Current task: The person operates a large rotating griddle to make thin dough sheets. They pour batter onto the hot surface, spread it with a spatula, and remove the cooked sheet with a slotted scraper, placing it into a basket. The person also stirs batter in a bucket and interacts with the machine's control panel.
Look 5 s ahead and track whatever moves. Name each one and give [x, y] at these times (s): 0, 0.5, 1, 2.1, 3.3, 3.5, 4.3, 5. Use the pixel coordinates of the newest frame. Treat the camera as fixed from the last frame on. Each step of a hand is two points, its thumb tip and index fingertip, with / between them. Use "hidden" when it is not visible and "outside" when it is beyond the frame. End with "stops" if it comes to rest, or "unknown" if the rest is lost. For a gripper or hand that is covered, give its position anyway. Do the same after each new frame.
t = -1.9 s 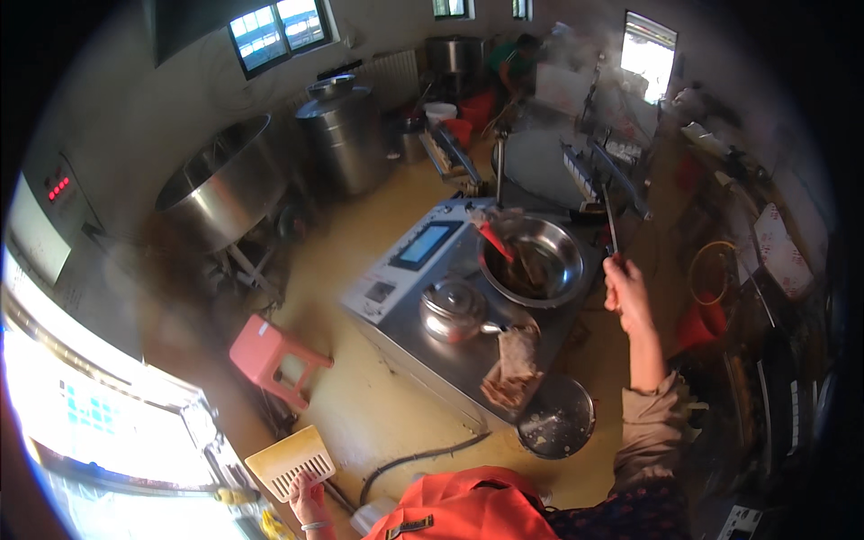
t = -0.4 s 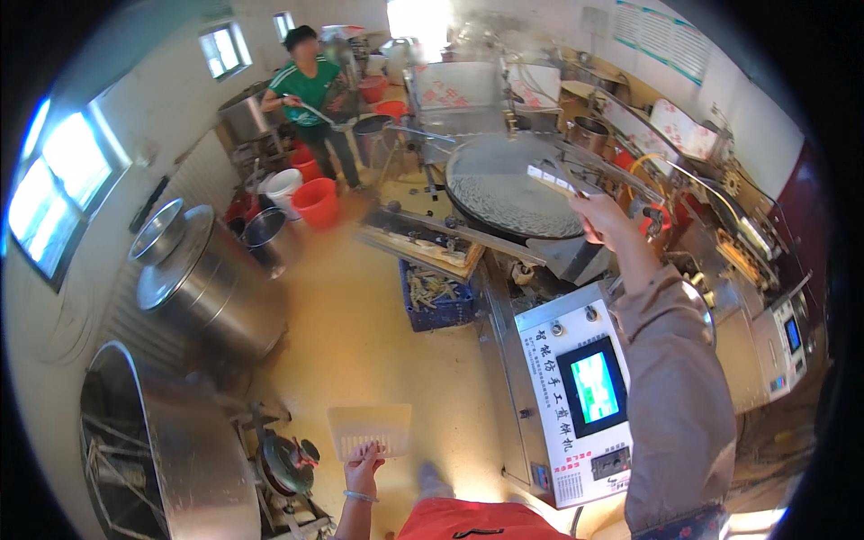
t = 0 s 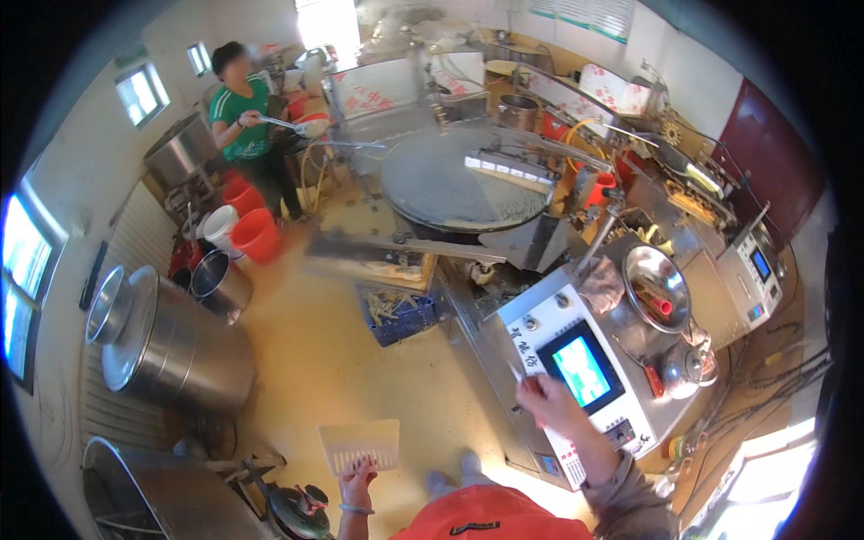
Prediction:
white slotted plastic scraper: [360, 445] [403, 378] [431, 307] [445, 270] [460, 268] [478, 283] [547, 387] [499, 310]
metal spatula with red-brown handle: [518, 374] [539, 402] [536, 364] [531, 330] [552, 387] [574, 418] [619, 452] [574, 418]
left hand: [365, 460]/[365, 460] [401, 398]/[402, 395] [422, 326]/[425, 323] [436, 285]/[440, 284] [452, 282]/[452, 273] [466, 294]/[466, 286] [518, 393]/[531, 378] [475, 316]/[486, 304]
right hand: [519, 393]/[525, 393] [540, 438]/[541, 433] [531, 396]/[533, 398] [523, 365]/[526, 371] [533, 419]/[539, 425] [546, 446]/[552, 452] [599, 485]/[605, 489] [561, 458]/[569, 459]

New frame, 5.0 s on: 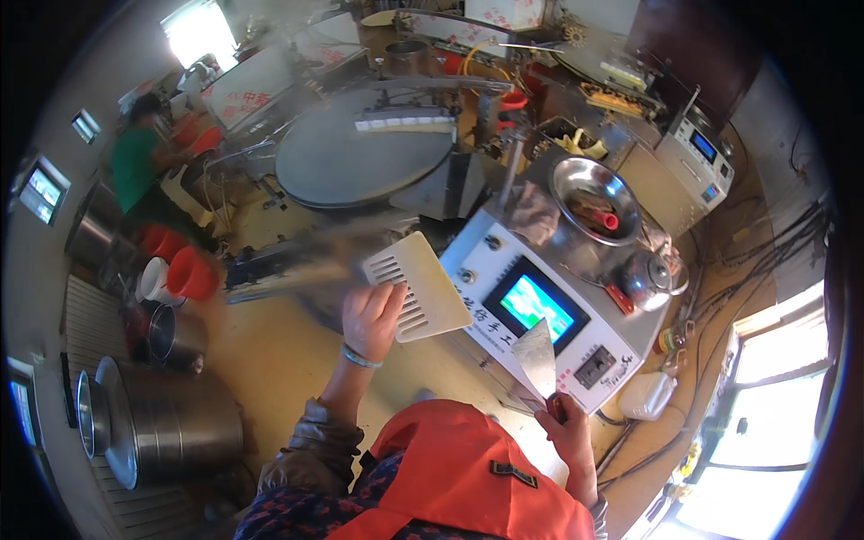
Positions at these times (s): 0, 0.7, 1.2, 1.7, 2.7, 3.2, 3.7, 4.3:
white slotted plastic scraper: [417, 286] [322, 190] [307, 150] [318, 155] [306, 155] [312, 153] [297, 133] [317, 156]
metal spatula with red-brown handle: [540, 369] [394, 242] [343, 174] [345, 143] [354, 156] [362, 149] [335, 159] [332, 141]
left hand: [395, 302]/[401, 286] [308, 210]/[313, 191] [298, 163]/[303, 151] [302, 164]/[308, 152] [290, 160]/[293, 160] [293, 150]/[300, 151] [281, 135]/[286, 137] [306, 151]/[311, 154]
right hand: [539, 414]/[549, 412] [417, 276]/[423, 253] [351, 194]/[360, 196] [349, 148]/[354, 154] [362, 169]/[370, 165] [369, 171]/[377, 162] [340, 182]/[350, 172] [334, 160]/[342, 163]

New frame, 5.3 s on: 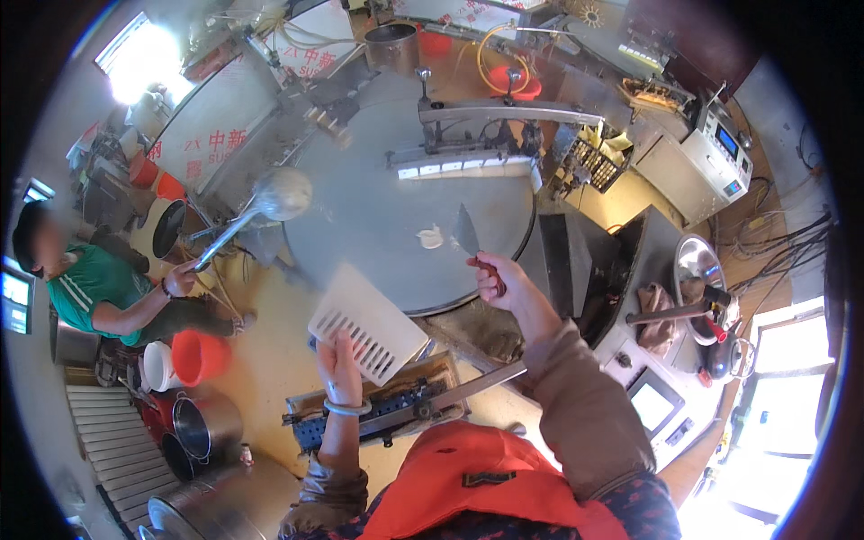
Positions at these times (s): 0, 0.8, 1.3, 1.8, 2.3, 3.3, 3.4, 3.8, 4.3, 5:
white slotted plastic scraper: [366, 325] [366, 328] [354, 337] [330, 349] [364, 301] [455, 277] [453, 279] [503, 312] [519, 323] [535, 338]
metal spatula with red-brown handle: [470, 240] [469, 254] [479, 247] [486, 248] [434, 276] [422, 270] [419, 270] [380, 298] [367, 312] [375, 306]
left hand: [340, 334]/[338, 322] [336, 336]/[335, 326] [324, 344]/[325, 336] [303, 361]/[304, 352] [330, 314]/[334, 303] [457, 296]/[466, 297] [449, 292]/[456, 297] [378, 310]/[379, 325] [362, 326]/[362, 343] [362, 331]/[359, 324]
right hand: [480, 250]/[470, 258] [476, 279]/[475, 287] [499, 278]/[500, 259] [477, 289]/[480, 270] [461, 292]/[444, 295] [481, 302]/[453, 303] [479, 305]/[449, 302] [528, 338]/[507, 324] [544, 352]/[522, 336] [557, 365]/[539, 348]

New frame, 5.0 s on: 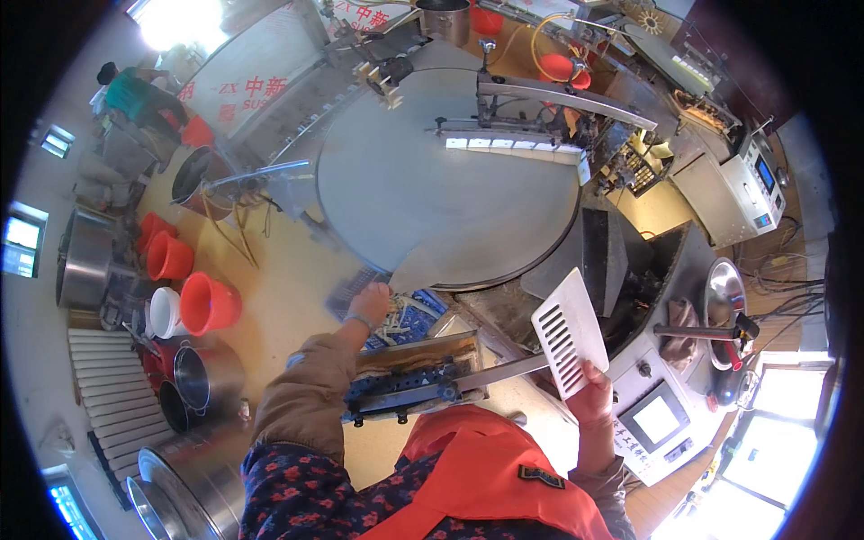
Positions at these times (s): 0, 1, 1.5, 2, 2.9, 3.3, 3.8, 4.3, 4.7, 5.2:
white slotted plastic scraper: [570, 332] [536, 352] [554, 362] [564, 373] [664, 460] [675, 488] [676, 487] [666, 441] [634, 425] [560, 424]
metal spatula with red-brown handle: [404, 274] [416, 269] [347, 273] [405, 261] [650, 427] [699, 391] stops
left hand: [386, 298]/[384, 291] [396, 280]/[394, 292] [334, 291]/[331, 299] [375, 279]/[374, 274] [617, 446]/[614, 446] [687, 402]/[679, 408] [691, 422]/[690, 414] [649, 462]/[653, 449] [620, 445]/[623, 429] [553, 443]/[550, 427]
right hand: [588, 364]/[572, 343] [553, 376]/[543, 365] [567, 386]/[557, 372] [576, 396]/[566, 383] [657, 485]/[658, 473] [665, 509]/[665, 503] [667, 507]/[668, 500] [662, 467]/[658, 457] [643, 467]/[627, 448] [675, 446]/[663, 450]

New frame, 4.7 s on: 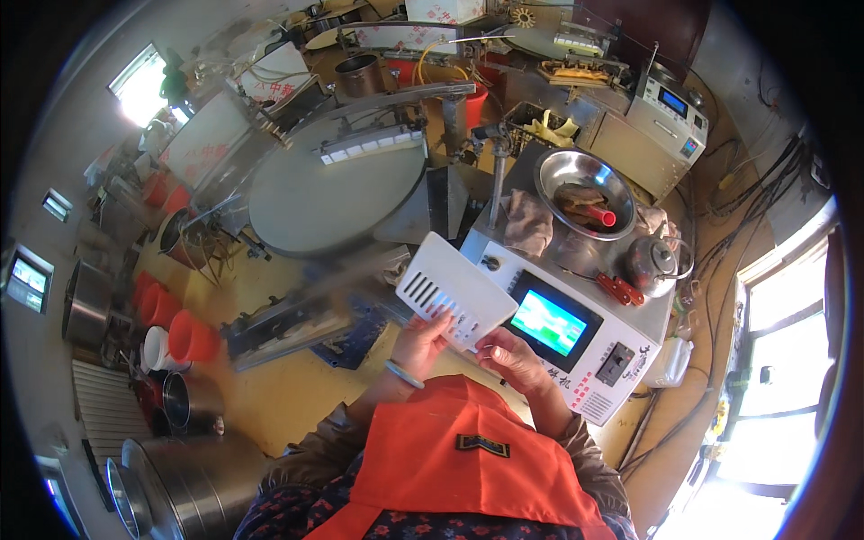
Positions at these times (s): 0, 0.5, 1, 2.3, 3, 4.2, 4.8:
white slotted plastic scraper: [455, 293] [381, 308] [386, 311] [333, 300] [335, 302] [332, 298] [359, 310]
left hand: [446, 317]/[446, 301] [377, 326]/[373, 313] [380, 328]/[376, 316] [330, 321]/[329, 313] [333, 324]/[331, 314] [332, 319]/[329, 309] [354, 328]/[348, 315]
right hand: [498, 346]/[480, 335] [596, 353]/[586, 365] [532, 273]/[554, 251] [521, 230]/[533, 230] [520, 244]/[537, 233] [532, 246]/[542, 234] [544, 402]/[552, 408]

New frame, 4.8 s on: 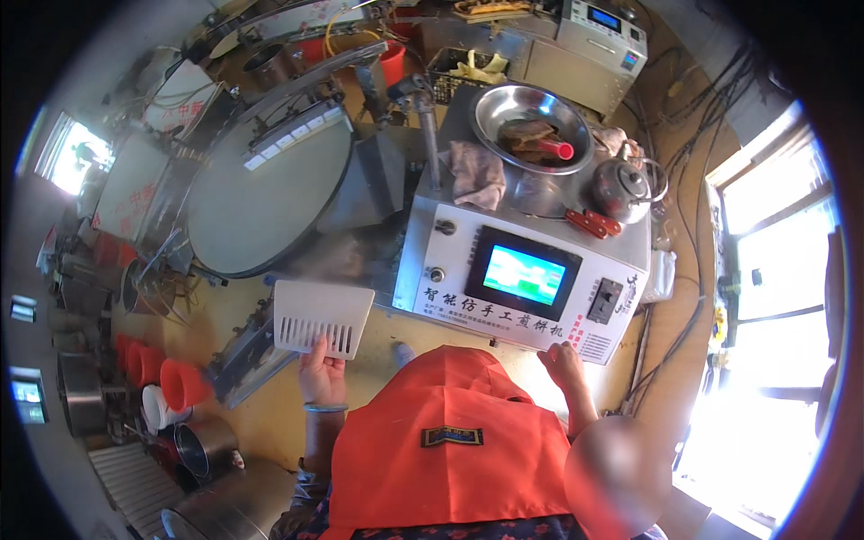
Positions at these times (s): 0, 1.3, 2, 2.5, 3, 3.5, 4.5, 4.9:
white slotted plastic scraper: [321, 319] [338, 310] [334, 309] [333, 310] [331, 312] [334, 312] [339, 307] [340, 306]
left hand: [321, 340]/[312, 327] [339, 333]/[332, 324] [336, 331]/[330, 323] [336, 331]/[330, 324] [330, 333]/[321, 321] [334, 332]/[326, 322] [344, 327]/[339, 321] [345, 329]/[340, 321]
right hand: [540, 355]/[550, 358] [539, 342]/[545, 344] [540, 343]/[547, 342] [540, 344]/[548, 344] [537, 345]/[543, 346] [536, 345]/[542, 347] [554, 354]/[548, 341] [557, 351]/[552, 336]

